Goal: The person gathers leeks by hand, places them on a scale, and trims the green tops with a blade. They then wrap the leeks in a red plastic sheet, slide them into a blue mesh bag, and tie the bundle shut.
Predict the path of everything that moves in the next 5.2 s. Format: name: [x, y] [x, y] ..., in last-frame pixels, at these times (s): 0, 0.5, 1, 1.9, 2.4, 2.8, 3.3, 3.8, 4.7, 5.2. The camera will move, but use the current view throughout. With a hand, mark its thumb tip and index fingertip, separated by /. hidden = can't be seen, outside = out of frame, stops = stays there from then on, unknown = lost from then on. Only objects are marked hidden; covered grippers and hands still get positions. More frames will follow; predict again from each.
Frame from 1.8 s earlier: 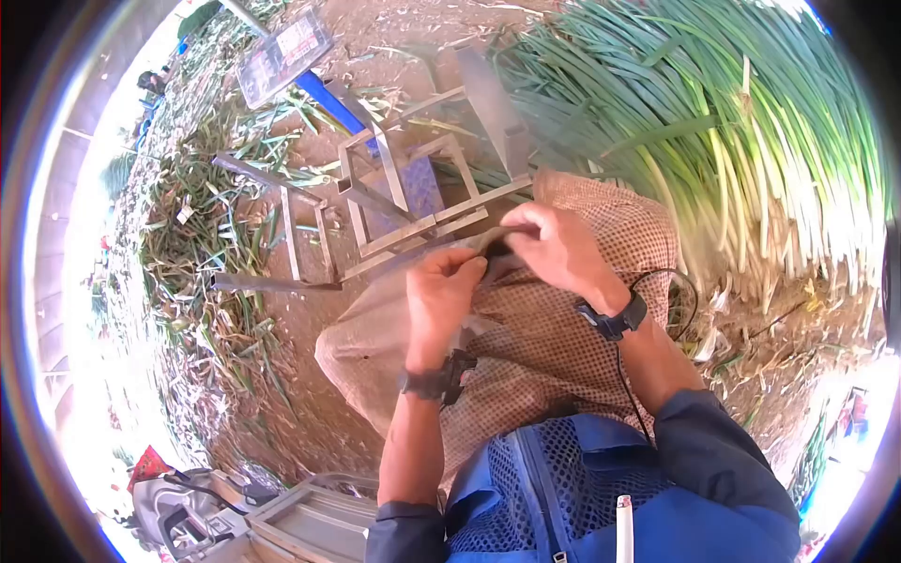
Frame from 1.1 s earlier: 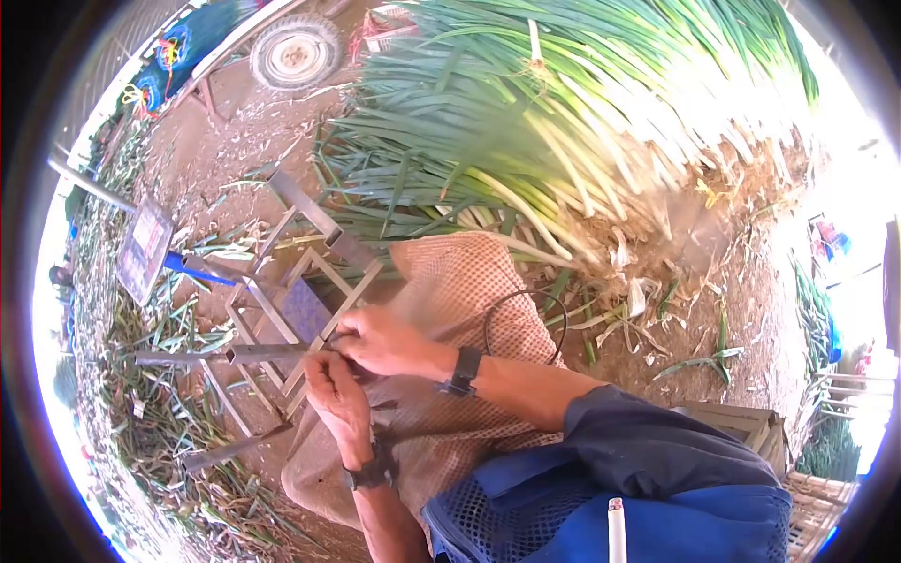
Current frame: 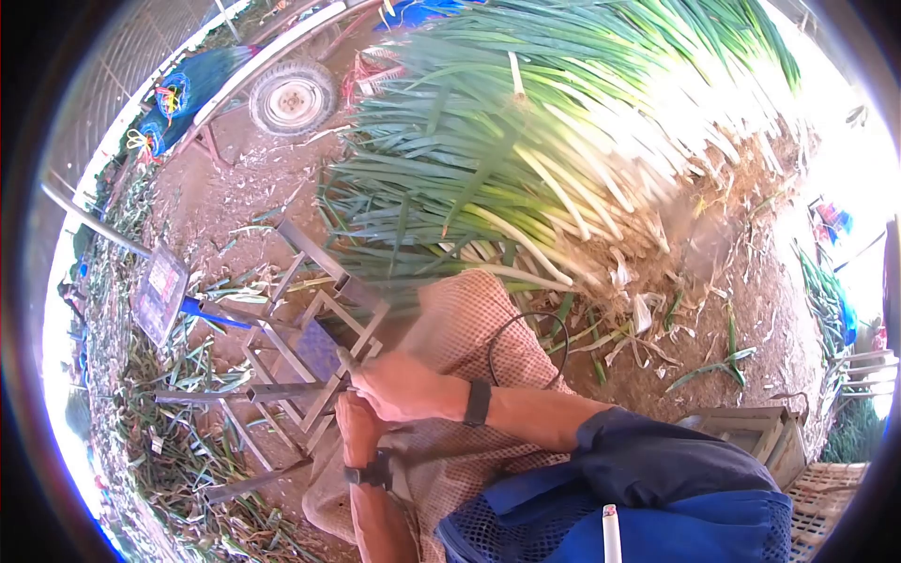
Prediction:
left hand: [382, 392]/[367, 390] [377, 393]/[371, 382] [343, 367]/[345, 350] [368, 364]/[357, 344] [316, 359]/[296, 331] [312, 371]/[298, 328] [322, 356]/[306, 334] [250, 355]/[275, 317] [305, 340]/[313, 334] [356, 363]/[358, 361]
right hand: [369, 396]/[375, 390] [378, 412]/[380, 406] [376, 390]/[381, 380] [365, 390]/[370, 380] [351, 427]/[350, 402] [352, 417]/[355, 400] [385, 425]/[393, 418] [353, 397]/[359, 396] [334, 408]/[330, 397] [365, 443]/[367, 439]

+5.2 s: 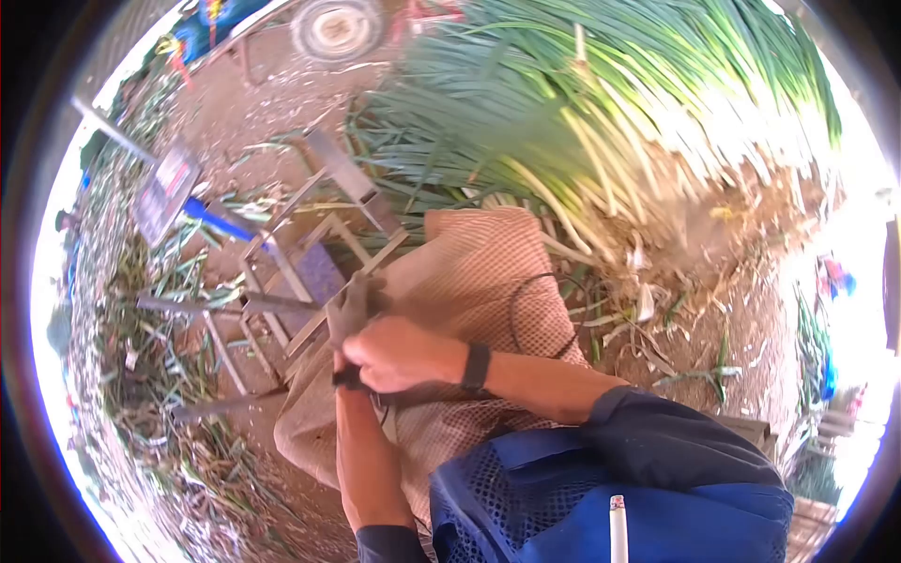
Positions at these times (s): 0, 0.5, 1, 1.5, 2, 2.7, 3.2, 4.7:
bunch of leeks: hidden hidden [583, 132] [592, 123] [514, 199] [488, 213] [485, 215] [492, 224]
left hand: [369, 282]/[369, 282] [324, 223]/[364, 205] [481, 217]/[500, 225] [503, 208]/[519, 216] [545, 227]/[544, 226] [506, 232]/[508, 228] [504, 224]/[510, 225] [507, 222]/[517, 216]
right hand: [368, 367]/[369, 363] [556, 210]/[554, 210] [599, 173]/[614, 163] [619, 160]/[629, 151] [547, 284]/[555, 273] [566, 264]/[569, 263] [597, 264]/[602, 260] [550, 263]/[539, 275]

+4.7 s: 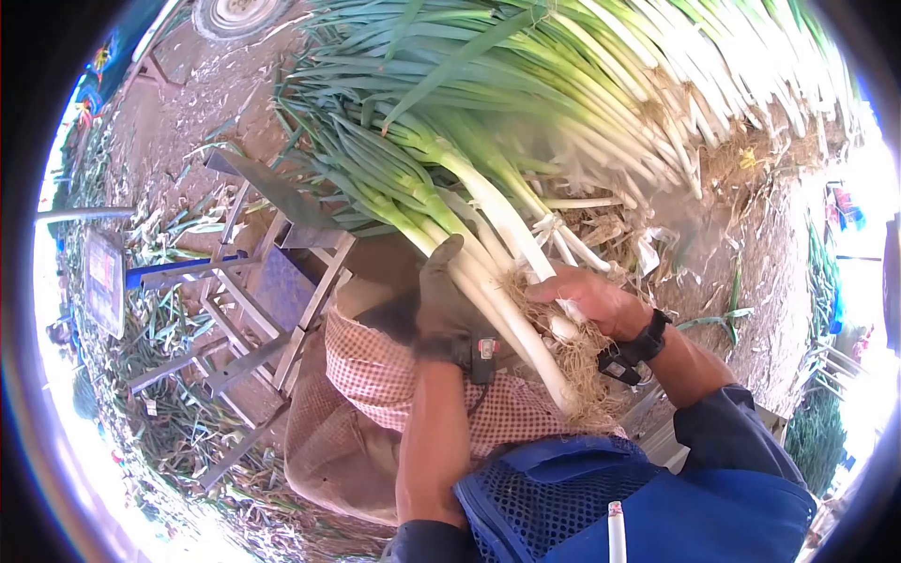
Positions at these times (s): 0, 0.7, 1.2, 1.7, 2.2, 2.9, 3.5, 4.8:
bunch of leeks: [443, 242] [442, 266] [459, 268] [449, 277] [450, 277] [477, 299] [518, 519] hidden
left hand: [463, 241]/[477, 220] [472, 273]/[491, 267] [482, 280]/[510, 270] [480, 283]/[506, 272] [481, 291]/[498, 287] [456, 276]/[500, 270] [426, 422]/[545, 317] unknown
right hand: [531, 287]/[518, 296] [546, 240]/[552, 250] [542, 357]/[542, 324] [512, 355]/[508, 340] [536, 349]/[504, 334] [581, 421]/[563, 348] outside unknown

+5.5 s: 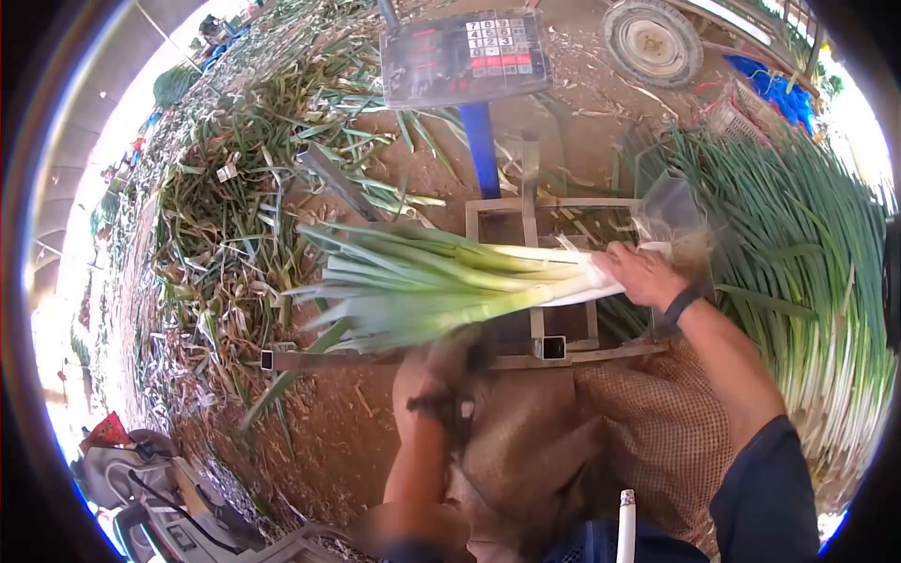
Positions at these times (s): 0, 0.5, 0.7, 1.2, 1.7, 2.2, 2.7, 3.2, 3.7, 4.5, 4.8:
bunch of leeks: [486, 279] [488, 286] [486, 291] [500, 294] [501, 298] [506, 298] [505, 297] [510, 298] [503, 297] [501, 291] [498, 289]
left hand: [480, 331]/[482, 325] [475, 284]/[466, 254] [490, 327]/[479, 298] [486, 270]/[477, 255] [481, 281]/[470, 262] [487, 268]/[477, 233] [486, 270]/[475, 236] [487, 270]/[476, 237] [486, 264]/[470, 236] [493, 292]/[478, 264] [489, 291]/[476, 268]
right hand: [629, 280]/[599, 254] [567, 293]/[563, 287] [572, 329]/[568, 318] [563, 293]/[570, 280] [578, 250]/[585, 252] [647, 172]/[641, 182] [687, 231]/[689, 224] [623, 273]/[623, 274] [628, 284]/[627, 287] [590, 315]/[592, 316] [632, 299]/[635, 296]

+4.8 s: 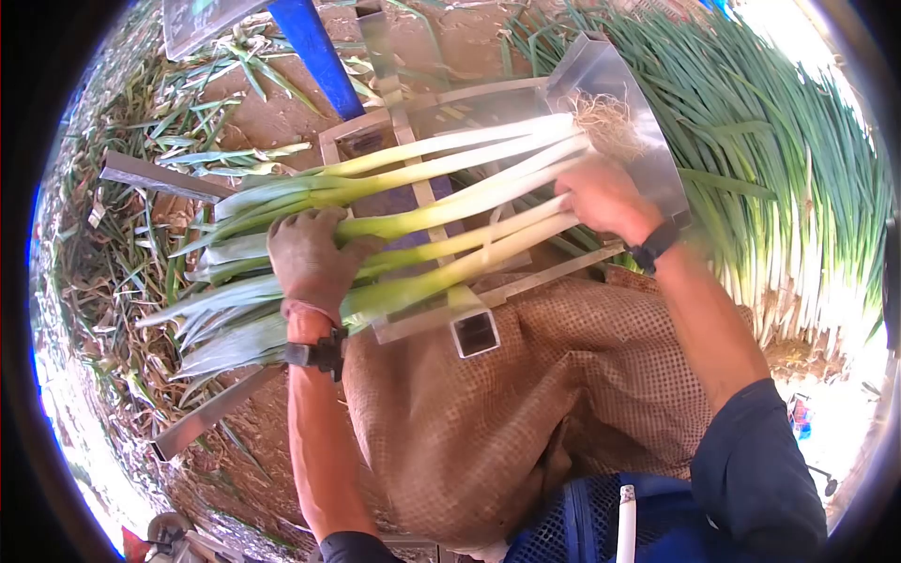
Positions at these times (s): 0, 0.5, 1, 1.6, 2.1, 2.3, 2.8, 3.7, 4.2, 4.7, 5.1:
bunch of leeks: [387, 228] [383, 241] [376, 252] [385, 259] [378, 253] [369, 240] stops
left hand: [368, 242]/[342, 216] [388, 272]/[355, 243] [321, 178]/[312, 182] [220, 240]/[209, 259] [185, 238]/[169, 241] [284, 205]/[265, 183] [519, 201]/[483, 181] [471, 155]/[439, 154] [514, 178]/[476, 172] [466, 210]/[436, 190] [514, 205]/[465, 167]
right hand: [566, 201]/[569, 195] [412, 161]/[444, 161] [421, 187]/[443, 184] [426, 186]/[446, 180] [463, 178]/[475, 177] [458, 6]/[467, 26] outside outside outside [743, 262]/[736, 274] [637, 331]/[639, 330]

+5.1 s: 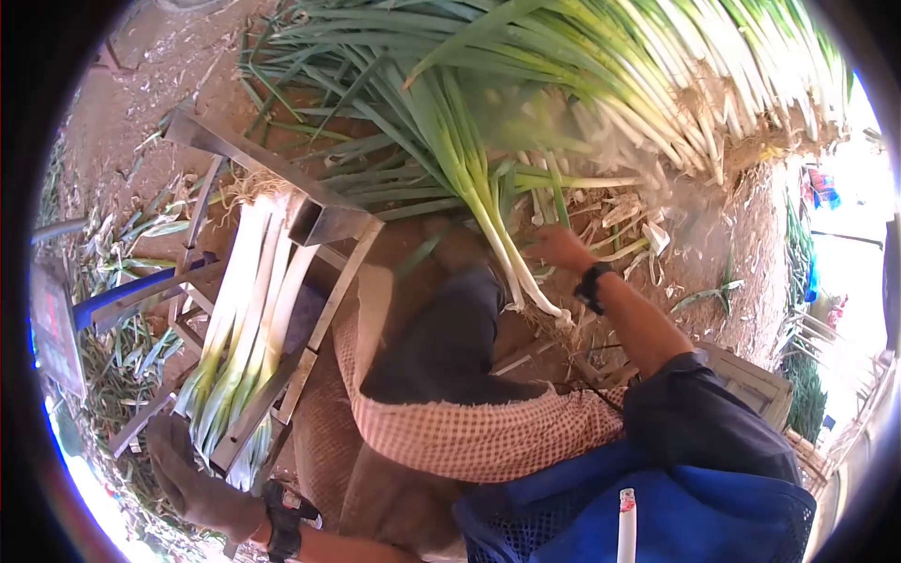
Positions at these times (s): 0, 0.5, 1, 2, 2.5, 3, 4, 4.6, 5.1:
small bunch of leeks: [476, 194] [501, 199] [526, 230] [558, 274] [629, 347] hidden [194, 323] [201, 313] [192, 336]
left hand: [158, 450]/[152, 422] [201, 489]/[177, 461] [529, 244]/[558, 249] [579, 267]/[584, 276] [535, 224]/[590, 216] unknown
right hand: [526, 250]/[535, 242] [514, 244]/[522, 234] [571, 311]/[544, 273] [610, 325]/[596, 299] [706, 473]/[689, 394] [730, 455]/[761, 386] [223, 255]/[221, 232] [220, 236]/[223, 231] [462, 132]/[452, 113]

